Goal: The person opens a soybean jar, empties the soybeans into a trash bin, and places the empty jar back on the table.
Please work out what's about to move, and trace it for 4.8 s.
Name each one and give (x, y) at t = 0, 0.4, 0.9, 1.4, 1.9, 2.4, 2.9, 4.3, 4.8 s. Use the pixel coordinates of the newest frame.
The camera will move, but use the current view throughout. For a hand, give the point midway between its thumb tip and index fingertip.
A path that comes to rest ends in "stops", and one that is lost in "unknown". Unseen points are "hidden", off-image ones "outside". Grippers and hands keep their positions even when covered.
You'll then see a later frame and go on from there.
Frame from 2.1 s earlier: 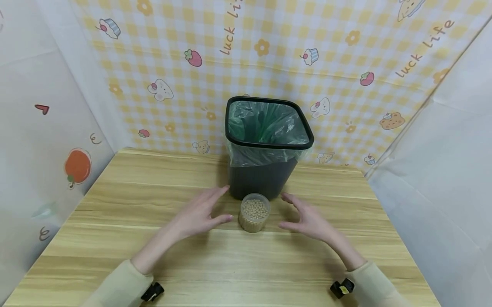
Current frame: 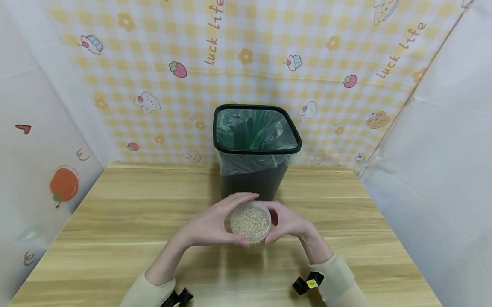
clear plastic jar: (251, 227) (251, 228) (250, 218) (250, 210) (249, 222) (246, 224) (245, 215) (244, 212) (247, 212)
clear round jar lid: (251, 222) (250, 224) (249, 214) (248, 207) (248, 216) (245, 219) (240, 211) (241, 208) (237, 204)
soybeans: (251, 225) (250, 227) (249, 217) (249, 210) (249, 220) (245, 223) (243, 214) (243, 211) (243, 209)
left hand: (252, 221) (251, 226) (250, 214) (247, 207) (242, 213) (248, 219) (247, 212) (243, 206) (237, 203)
right hand: (251, 227) (250, 230) (250, 219) (248, 212) (249, 221) (246, 225) (241, 217) stops

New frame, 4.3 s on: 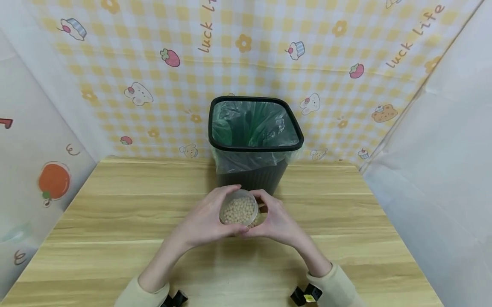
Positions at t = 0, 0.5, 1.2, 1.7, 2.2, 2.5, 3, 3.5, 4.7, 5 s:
clear plastic jar: (242, 213) (245, 213) (279, 219) (325, 202) (359, 158) (361, 130) (335, 106) (311, 102) (277, 103) (275, 102)
clear round jar lid: (238, 210) (234, 206) (221, 217) (225, 233) (224, 245) (222, 248) (220, 252) stops
soybeans: (241, 212) (241, 210) (279, 218) (324, 201) (358, 156) (360, 129) (334, 106) (311, 102) (275, 105) (272, 106)
left hand: (241, 208) (235, 204) (221, 215) (222, 231) (222, 242) (221, 245) (221, 250) (213, 211) (208, 140) (208, 140)
right hand: (240, 216) (238, 215) (279, 222) (324, 205) (360, 158) (361, 129) (333, 103) (306, 97) (272, 100) (269, 99)

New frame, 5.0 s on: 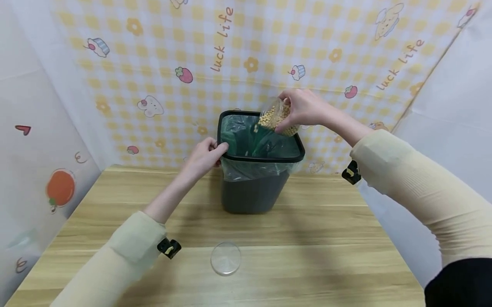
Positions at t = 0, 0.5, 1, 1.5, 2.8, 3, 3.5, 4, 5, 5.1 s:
clear plastic jar: (280, 116) (279, 115) (279, 115) (279, 114) (276, 112) (273, 111) (271, 113) (272, 112) (263, 120) (264, 120)
soybeans: (277, 119) (274, 119) (269, 122) (266, 123) (263, 126) (262, 127) (260, 131) (260, 138) hidden hidden
right hand: (274, 113) (272, 114) (272, 114) (270, 113) (269, 112) (267, 113) (266, 115) (267, 114) (258, 117) (259, 117)

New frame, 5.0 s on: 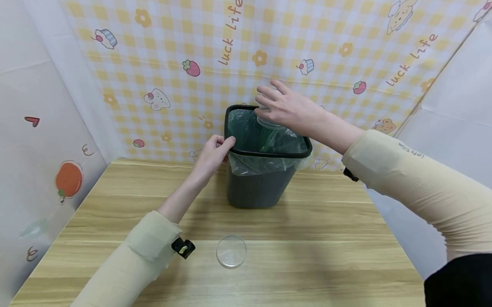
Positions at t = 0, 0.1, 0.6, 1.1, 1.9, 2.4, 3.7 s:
clear plastic jar: (271, 115) (272, 115) (301, 106) (351, 126) (331, 191) (289, 219) (271, 239)
right hand: (266, 112) (267, 112) (298, 107) (352, 123) (332, 191) (290, 219) (272, 240)

